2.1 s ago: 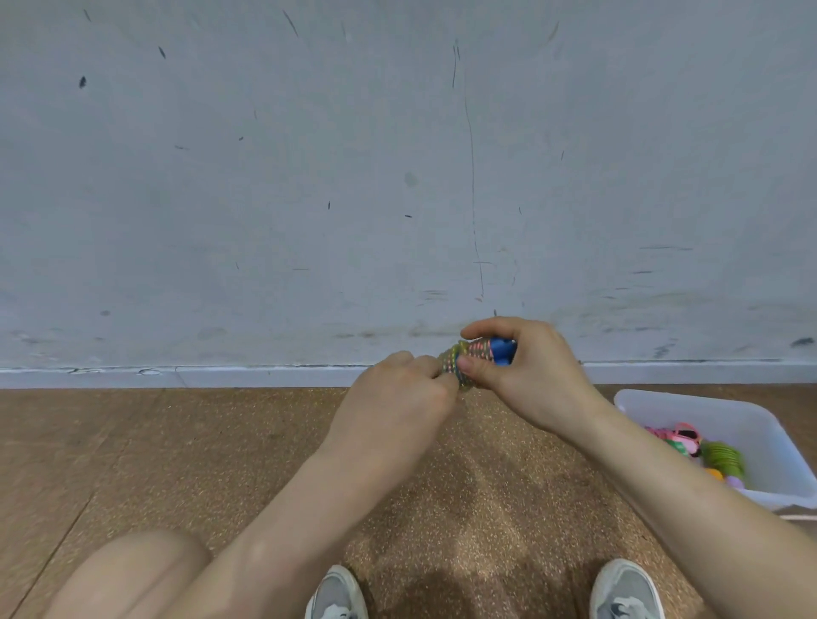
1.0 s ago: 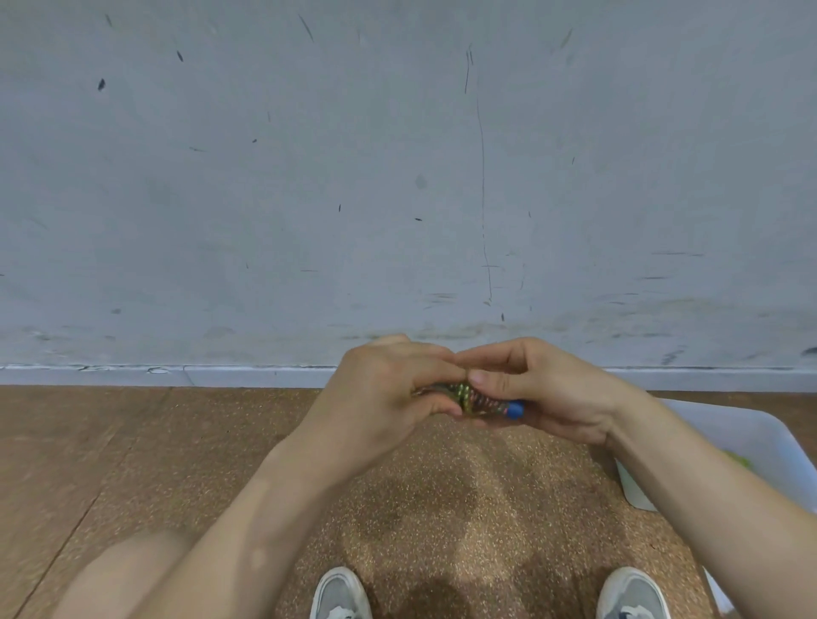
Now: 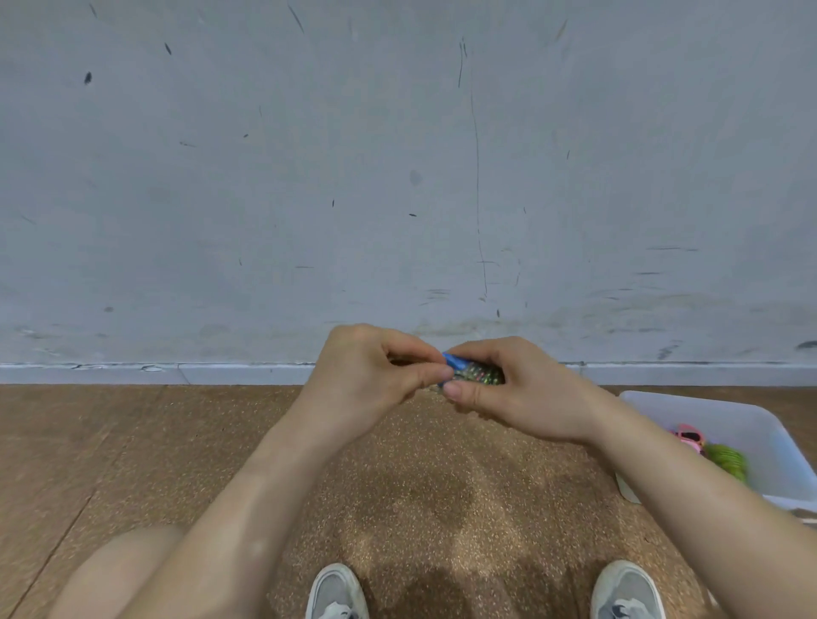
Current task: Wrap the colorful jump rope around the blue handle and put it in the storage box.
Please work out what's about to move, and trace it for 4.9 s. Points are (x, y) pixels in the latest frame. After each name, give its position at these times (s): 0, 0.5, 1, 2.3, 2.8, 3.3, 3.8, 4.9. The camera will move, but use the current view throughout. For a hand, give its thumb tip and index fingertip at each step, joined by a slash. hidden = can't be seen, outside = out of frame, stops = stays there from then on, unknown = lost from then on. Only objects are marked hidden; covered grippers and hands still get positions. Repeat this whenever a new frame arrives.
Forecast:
colorful jump rope with blue handles: (472, 373) (492, 384) (521, 424) (518, 426) (527, 408) (533, 394) (536, 426) (514, 387)
left hand: (452, 367)/(452, 358) (446, 386)/(436, 391) (447, 379)/(435, 381) (456, 383)/(463, 383) (465, 371)/(480, 355) (474, 370)/(476, 343) (480, 367)/(484, 377) (392, 327)/(413, 325)
right hand: (436, 388)/(431, 382) (459, 390)/(469, 403) (466, 402)/(462, 414) (468, 396)/(439, 393) (491, 367)/(437, 346) (496, 349)/(443, 310) (489, 384)/(435, 335) (483, 342)/(435, 320)

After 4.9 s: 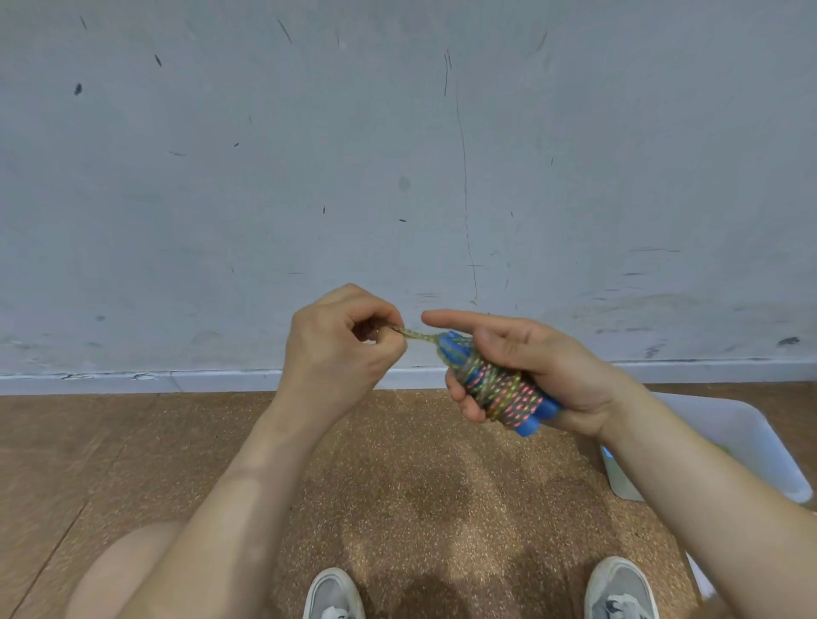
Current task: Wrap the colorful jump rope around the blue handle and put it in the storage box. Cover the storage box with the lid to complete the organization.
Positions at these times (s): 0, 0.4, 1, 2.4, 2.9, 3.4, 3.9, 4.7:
colorful jump rope with blue handles: (498, 385) (490, 401) (803, 415) (734, 427) (736, 438) (736, 438) (736, 438) hidden
clear storage box with blue latches: (715, 444) (715, 444) (715, 444) (715, 444) (714, 419) (655, 448) stops
clear box lid with blue handle: (701, 578) (701, 578) (701, 578) (701, 578) (701, 578) (798, 556) outside (698, 430)
left hand: (382, 330)/(403, 328) (455, 334)/(475, 335) (779, 269)/(813, 218) (715, 474)/(708, 474) (661, 483)/(666, 478) (702, 525)/(719, 529) (774, 612)/outside (594, 416)/(590, 413)
right hand: (469, 343)/(424, 323) (452, 421)/(438, 379) (733, 330)/(698, 317) (714, 466)/(719, 468) (731, 490)/(744, 466) (810, 606)/outside outside (742, 470)/(755, 493)

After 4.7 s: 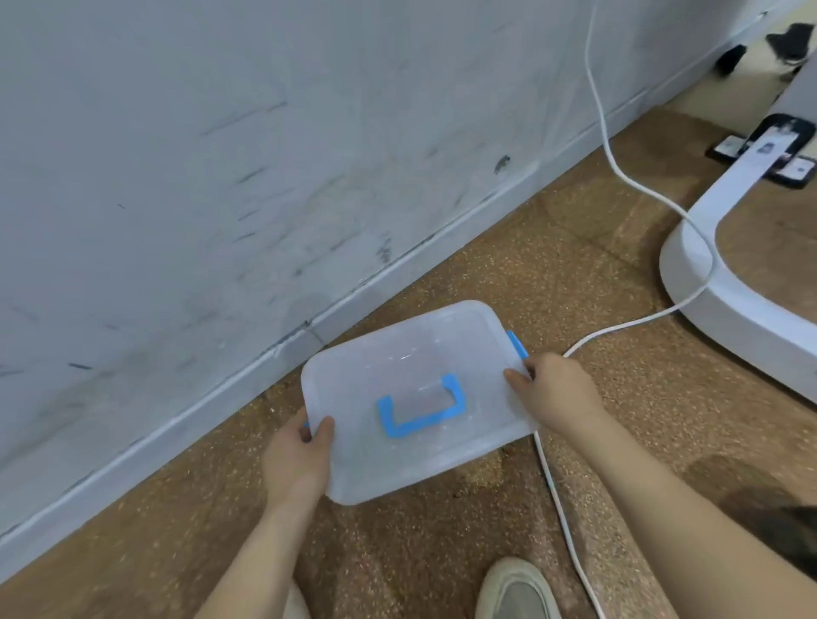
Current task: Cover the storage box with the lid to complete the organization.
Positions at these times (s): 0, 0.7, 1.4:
clear box lid with blue handle: (419, 401) (409, 419) (396, 403)
left hand: (327, 416)/(327, 408) (326, 448)/(321, 468) (329, 448)/(310, 449)
right hand: (508, 368)/(529, 388) (494, 386)/(500, 379) (498, 348)/(496, 330)

